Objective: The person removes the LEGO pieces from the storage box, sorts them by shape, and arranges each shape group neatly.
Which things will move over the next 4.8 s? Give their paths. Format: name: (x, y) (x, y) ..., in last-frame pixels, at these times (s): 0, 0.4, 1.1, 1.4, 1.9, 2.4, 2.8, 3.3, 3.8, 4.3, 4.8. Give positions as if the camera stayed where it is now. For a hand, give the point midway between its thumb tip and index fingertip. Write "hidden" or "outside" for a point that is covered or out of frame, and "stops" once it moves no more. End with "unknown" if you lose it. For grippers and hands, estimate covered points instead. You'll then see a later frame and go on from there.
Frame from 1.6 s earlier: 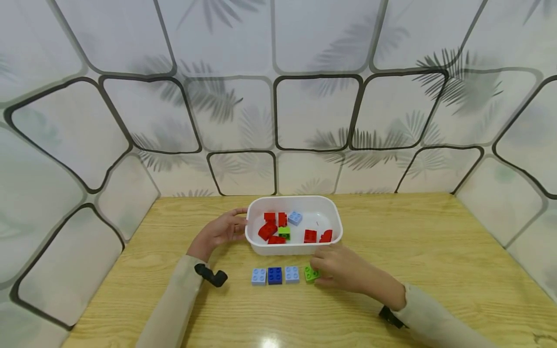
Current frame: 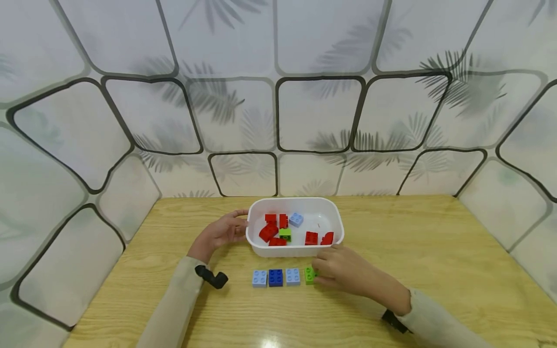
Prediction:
right hand: (316, 277) (315, 268) (309, 222) (304, 217) (296, 218) (296, 221) (295, 220) (296, 220) (301, 220) stops

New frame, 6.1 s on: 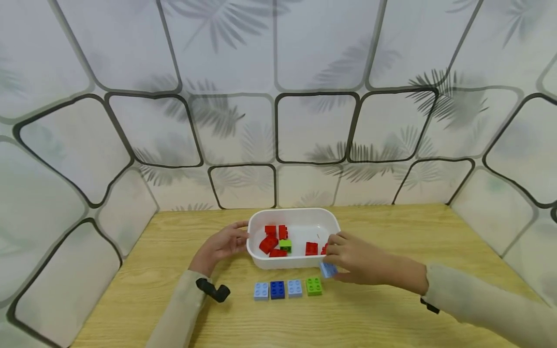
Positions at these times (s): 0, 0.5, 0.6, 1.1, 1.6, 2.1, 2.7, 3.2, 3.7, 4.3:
light blue square brick: (328, 270) (330, 278) (330, 279) (329, 284) stops
right hand: (328, 270) (329, 277) (330, 279) (328, 285) (328, 285) (326, 284) (318, 273) (300, 250) (288, 238) (285, 243)

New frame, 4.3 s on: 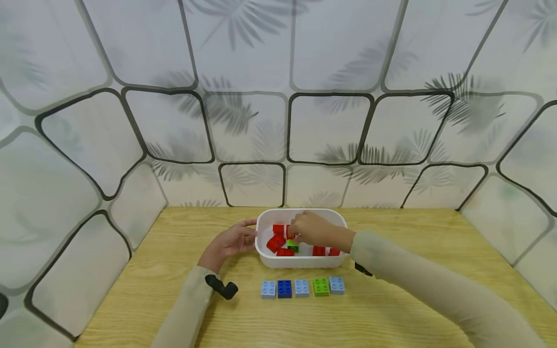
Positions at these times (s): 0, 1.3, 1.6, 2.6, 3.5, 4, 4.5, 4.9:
lime green square brick: (292, 245) (294, 244) (294, 244) (299, 236) (324, 250) (336, 263) (351, 270) (353, 277)
right hand: (293, 242) (292, 247) (291, 247) (299, 238) (326, 249) (335, 263) (349, 272) (352, 277)

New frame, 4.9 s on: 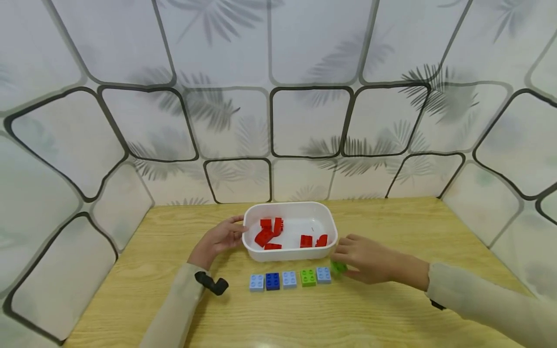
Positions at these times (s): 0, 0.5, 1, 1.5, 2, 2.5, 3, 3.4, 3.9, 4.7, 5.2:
red curved brick: (306, 241) (306, 241) (306, 241) (306, 241) (306, 241) (306, 241) (306, 241) (306, 241) (302, 239) (299, 236) (297, 223)
right hand: (337, 267) (337, 272) (336, 274) (336, 275) (331, 268) (322, 249) (304, 225) (302, 234) (302, 236) (298, 232) (298, 220)

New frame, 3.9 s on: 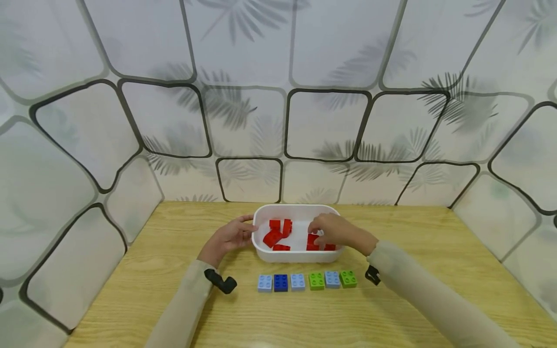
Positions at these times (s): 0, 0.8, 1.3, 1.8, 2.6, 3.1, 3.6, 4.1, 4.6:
red curved brick: (312, 242) (310, 239) (309, 225) (304, 220) (269, 279) (265, 300) (265, 308) stops
right hand: (312, 239) (307, 235) (309, 223) (307, 218) (270, 275) (261, 295) (262, 302) stops

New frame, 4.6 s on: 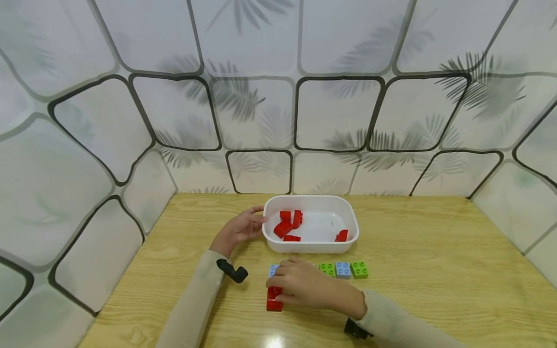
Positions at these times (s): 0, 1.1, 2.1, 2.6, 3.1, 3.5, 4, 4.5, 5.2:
right hand: (271, 294) (271, 288) (302, 216) (301, 214) (300, 217) (299, 218) (298, 221) (300, 222) (305, 216)

